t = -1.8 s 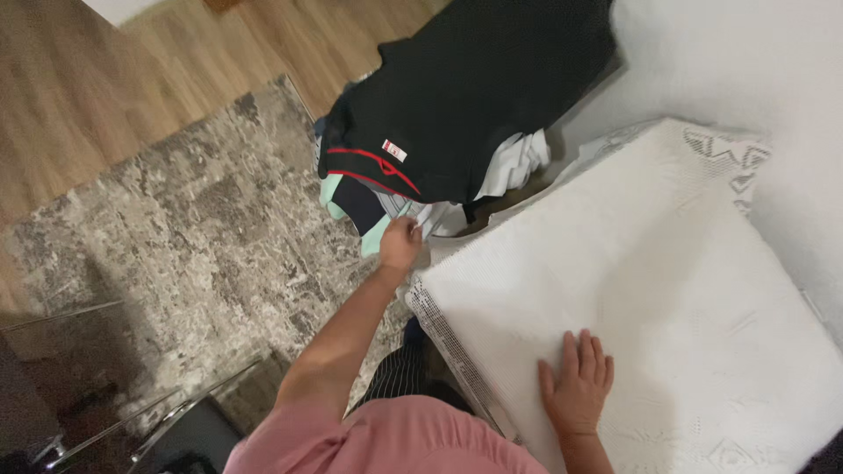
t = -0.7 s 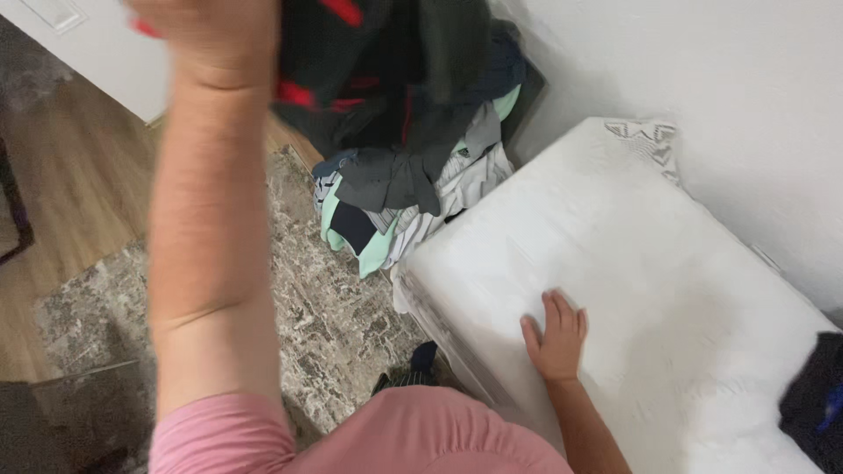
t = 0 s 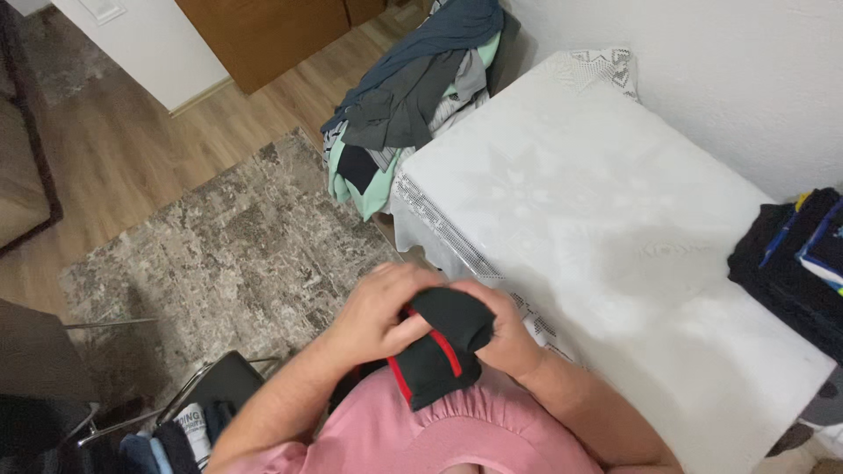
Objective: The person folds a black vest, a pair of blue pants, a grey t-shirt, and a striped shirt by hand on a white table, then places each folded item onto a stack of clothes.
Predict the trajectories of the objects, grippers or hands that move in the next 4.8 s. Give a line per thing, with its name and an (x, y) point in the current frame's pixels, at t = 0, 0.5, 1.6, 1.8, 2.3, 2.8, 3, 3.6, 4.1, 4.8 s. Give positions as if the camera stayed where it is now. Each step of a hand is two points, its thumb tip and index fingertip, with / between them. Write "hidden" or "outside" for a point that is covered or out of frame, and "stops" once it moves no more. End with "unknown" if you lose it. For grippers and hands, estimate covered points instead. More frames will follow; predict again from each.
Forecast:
black vest with red trim: (441, 340) (441, 330) (528, 374) (548, 408) (625, 455) (676, 271) (643, 229) (590, 215) (592, 229) (598, 233)
left hand: (436, 327)/(447, 282) (369, 364)/(384, 312) (436, 298)/(447, 292) (423, 333)/(437, 320) (486, 338)/(476, 329) (628, 81)/(602, 79) (621, 3)/(598, 12) (517, 249)/(509, 239) (501, 299)/(499, 287) (599, 293)/(599, 280)
right hand: (440, 326)/(444, 294) (470, 320)/(463, 282) (622, 372)/(638, 361) (704, 456)/(709, 452) outside outside outside (672, 301)/(705, 287) (613, 379)/(638, 336) (689, 356)/(681, 351)

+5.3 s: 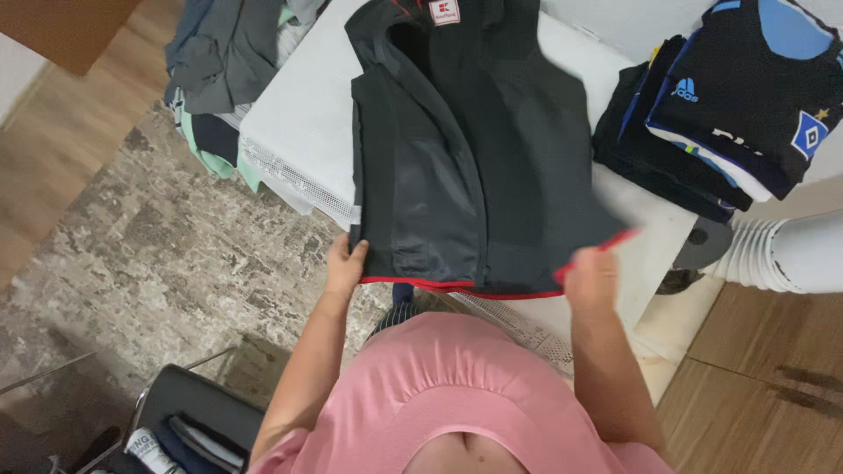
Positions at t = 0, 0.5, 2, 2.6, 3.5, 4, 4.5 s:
black vest with red trim: (472, 158) (461, 142) (470, 138) (467, 142) (469, 132) (460, 145) (466, 153)
left hand: (365, 241)/(361, 235) (409, 129)/(400, 111) (478, 46)/(468, 50) (447, 47)/(442, 30) (459, 43)/(446, 13) (356, 214)/(345, 221) (351, 239)/(346, 242)
right hand: (584, 241)/(582, 221) (486, 242)/(490, 222) (501, 231)/(501, 223) (502, 230)/(502, 222) (506, 229)/(510, 218) (543, 240)/(555, 242) (570, 252)/(578, 257)

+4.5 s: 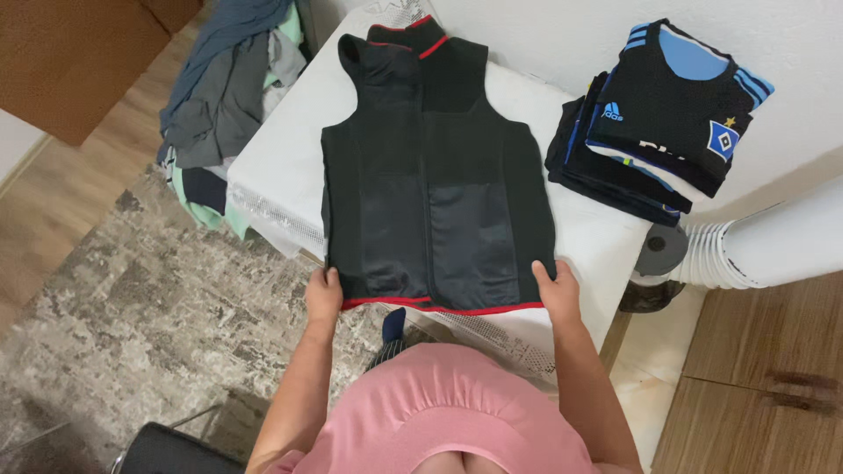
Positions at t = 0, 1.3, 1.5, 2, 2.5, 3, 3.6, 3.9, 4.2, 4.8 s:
black vest with red trim: (432, 178) (421, 168) (423, 171) (413, 132) (417, 200) (412, 197) (418, 203) (426, 211) (423, 207) (504, 210)
left hand: (331, 266)/(327, 270) (355, 41)/(345, 67) (366, 69)/(354, 76) (347, 66)/(345, 51) (344, 252)/(351, 242) (391, 190)/(384, 166) (324, 201)/(303, 188) (324, 260)/(320, 260) (325, 254)/(320, 242) (527, 208)/(517, 193)
right hand: (536, 260)/(546, 266) (475, 62)/(497, 58) (471, 59)/(493, 58) (485, 38)/(495, 38) (496, 242)/(506, 242) (434, 178)/(442, 149) (440, 184)/(451, 152) (409, 284)/(408, 249) (410, 289)/(412, 249) (534, 265)/(499, 247)

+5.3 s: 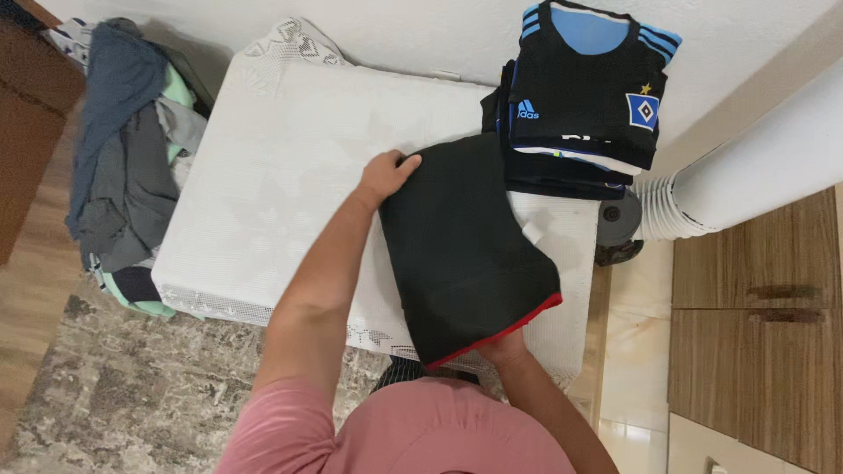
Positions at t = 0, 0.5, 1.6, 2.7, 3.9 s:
black vest with red trim: (464, 250) (457, 257) (454, 253) (312, 408) outside
left hand: (422, 158)/(403, 158) (411, 166)/(400, 158) (447, 174)/(426, 158) outside outside
right hand: (514, 289)/(479, 275) (531, 327)/(520, 319) (444, 317)/(472, 281) (331, 370)/(338, 366) outside

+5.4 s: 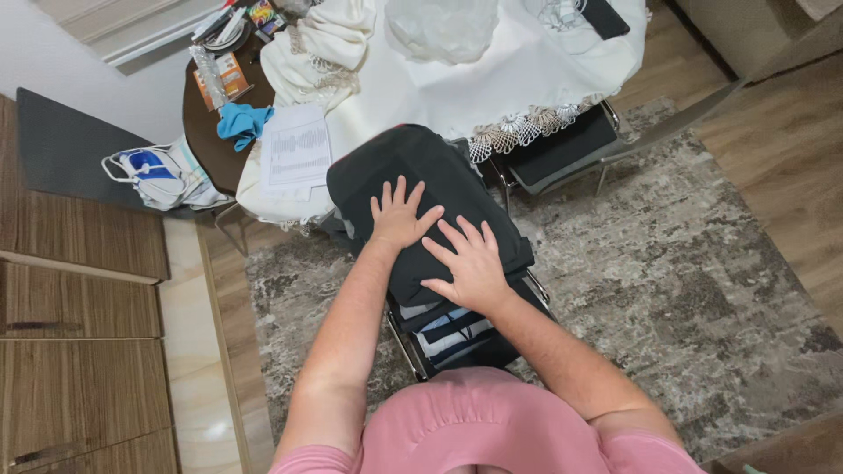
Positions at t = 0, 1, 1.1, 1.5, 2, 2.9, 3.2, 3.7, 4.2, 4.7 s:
black vest with red trim: (421, 211) (436, 191) (436, 191) (436, 191) (436, 191) hidden hidden hidden hidden hidden
left hand: (442, 206)/(421, 184) (360, 393)/(351, 395) (352, 417)/(336, 423) (383, 455)/(365, 461) outside outside outside outside outside outside
right hand: (420, 283)/(424, 239) (432, 398)/(438, 371) (454, 434)/(465, 408) outside outside outside outside outside outside outside

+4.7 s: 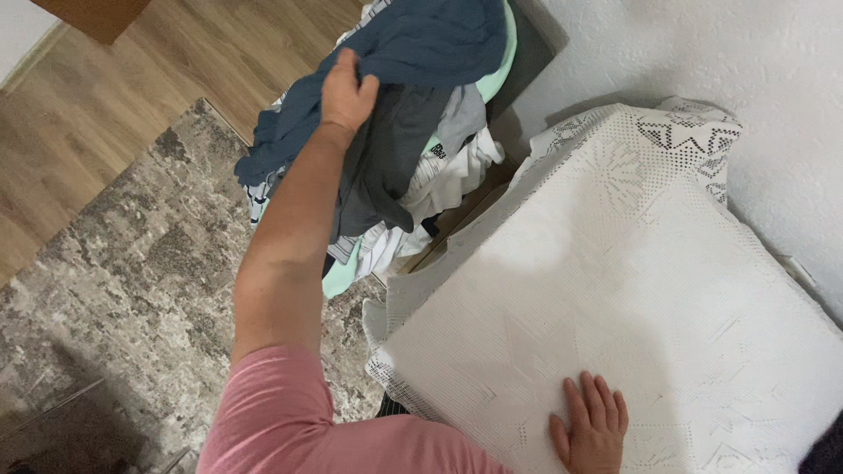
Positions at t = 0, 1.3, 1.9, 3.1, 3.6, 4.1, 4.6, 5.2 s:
blue pants: (375, 63) (249, 365) outside outside outside outside outside outside
left hand: (368, 79)/(359, 71) (145, 451)/(143, 416) outside outside outside outside outside outside
right hand: (554, 414)/(568, 383) (563, 426)/(577, 398) outside outside outside outside outside outside

